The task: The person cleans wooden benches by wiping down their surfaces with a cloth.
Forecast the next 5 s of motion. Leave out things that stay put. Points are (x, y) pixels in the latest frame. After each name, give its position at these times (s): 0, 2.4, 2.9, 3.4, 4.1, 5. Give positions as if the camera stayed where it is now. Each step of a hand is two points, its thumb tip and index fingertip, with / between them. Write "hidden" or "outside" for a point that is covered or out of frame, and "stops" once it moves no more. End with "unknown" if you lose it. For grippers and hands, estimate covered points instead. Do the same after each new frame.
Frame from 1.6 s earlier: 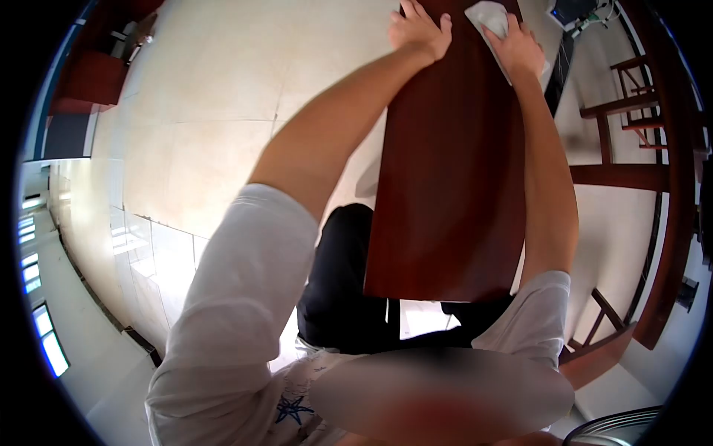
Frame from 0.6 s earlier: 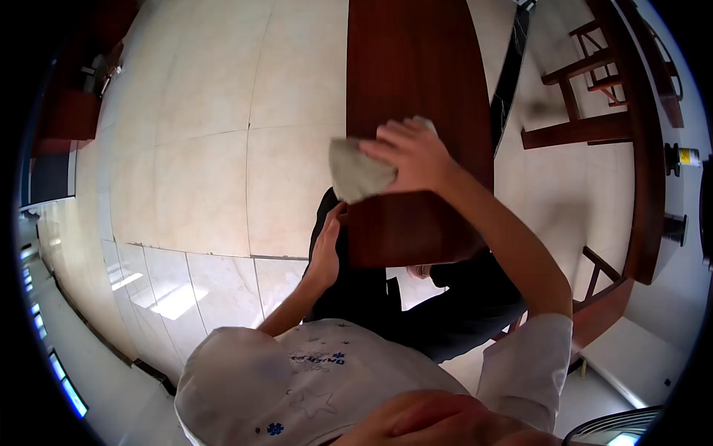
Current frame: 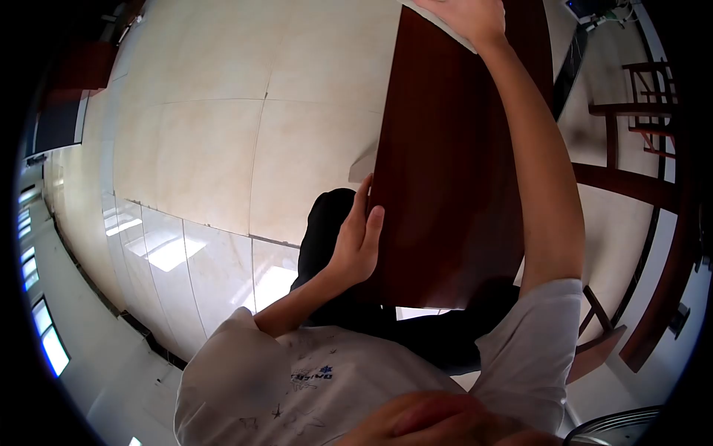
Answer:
beige cleaning cloth: (443, 22) hidden (441, 6) outside outside outside

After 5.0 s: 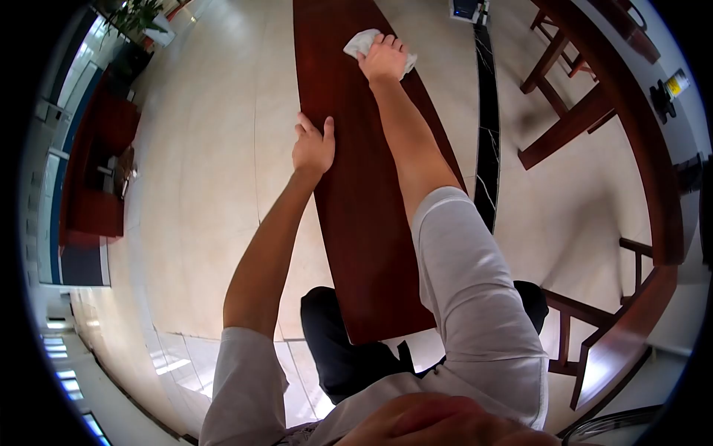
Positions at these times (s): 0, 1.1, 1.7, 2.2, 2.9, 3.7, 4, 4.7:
beige cleaning cloth: (374, 49) (538, 291) (501, 360) outside (109, 179) (170, 56) (222, 65) outside
left hand: (329, 118)/(295, 114) outside outside outside (53, 255)/(63, 250) (140, 46)/(142, 51) outside outside
right hand: (359, 53)/(381, 40) (524, 304)/(540, 272) outside/(552, 443) outside/(457, 398) (90, 147)/(144, 170) (178, 31)/(176, 74) (238, 45)/(232, 65) outside

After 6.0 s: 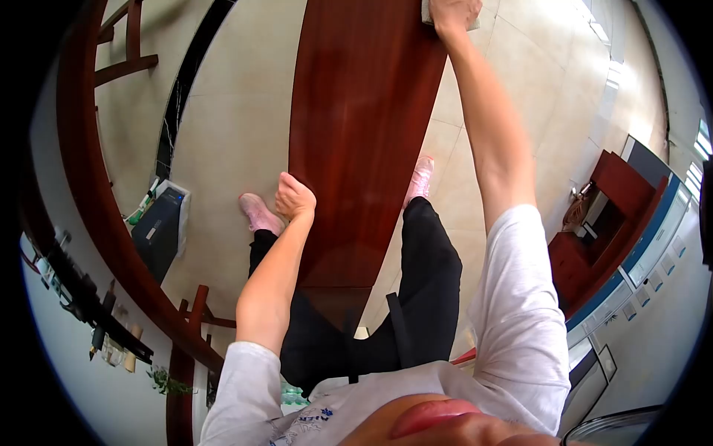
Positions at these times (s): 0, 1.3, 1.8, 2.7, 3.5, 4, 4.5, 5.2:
beige cleaning cloth: (446, 11) hidden (331, 273) (411, 93) (363, 271) (327, 318) (330, 269) (306, 302)

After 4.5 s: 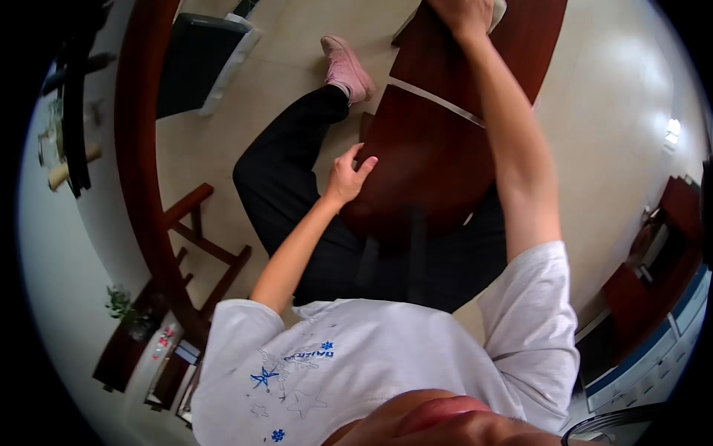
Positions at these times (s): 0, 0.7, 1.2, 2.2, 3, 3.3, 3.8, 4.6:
beige cleaning cloth: (490, 11) (406, 90) (386, 213) (496, 129) (371, 303) (365, 305) (378, 173) (349, 238)
left hand: (376, 159)/(364, 145) (352, 151)/(361, 144) (340, 146)/(347, 146) (339, 172)/(345, 177) (324, 254)/(324, 242) (320, 258)/(326, 248) (323, 265)/(327, 264) (323, 261)/(327, 252)
right hand: outside (388, 105)/(414, 87) (378, 221)/(391, 212) (488, 97)/(514, 96) (364, 303)/(377, 304) (358, 306)/(368, 305) (367, 182)/(380, 171) (337, 239)/(349, 238)

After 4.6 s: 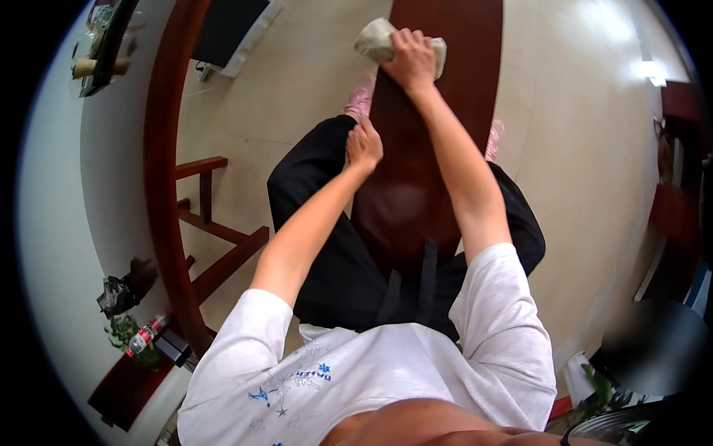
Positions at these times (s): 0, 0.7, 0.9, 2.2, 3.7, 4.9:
beige cleaning cloth: (393, 46) (425, 205) (459, 113) (421, 251) (425, 230) (370, 301)
left hand: (363, 115)/(365, 128) (351, 192)/(358, 194) (351, 193)/(359, 199) (346, 206)/(349, 213) (342, 219)/(346, 219) (338, 322)/(337, 315)
right hand: (380, 58)/(394, 40) (426, 219)/(431, 201) (448, 125)/(468, 114) (408, 261)/(427, 248) (372, 210)/(391, 203) (361, 305)/(370, 301)

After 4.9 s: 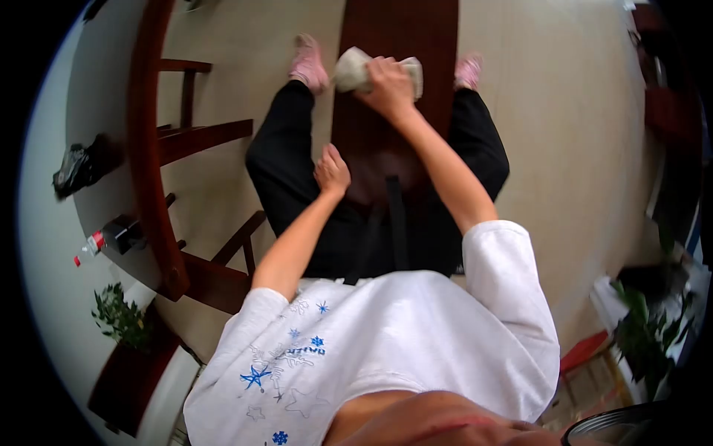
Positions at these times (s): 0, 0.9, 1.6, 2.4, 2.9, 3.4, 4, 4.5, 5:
beige cleaning cloth: (371, 74) (360, 97) (397, 20) hidden hidden hidden (364, 270) (442, 168) (374, 251)
right hand: (360, 88)/(372, 69) (349, 112)/(356, 93) (342, 20)/(355, 6) unknown

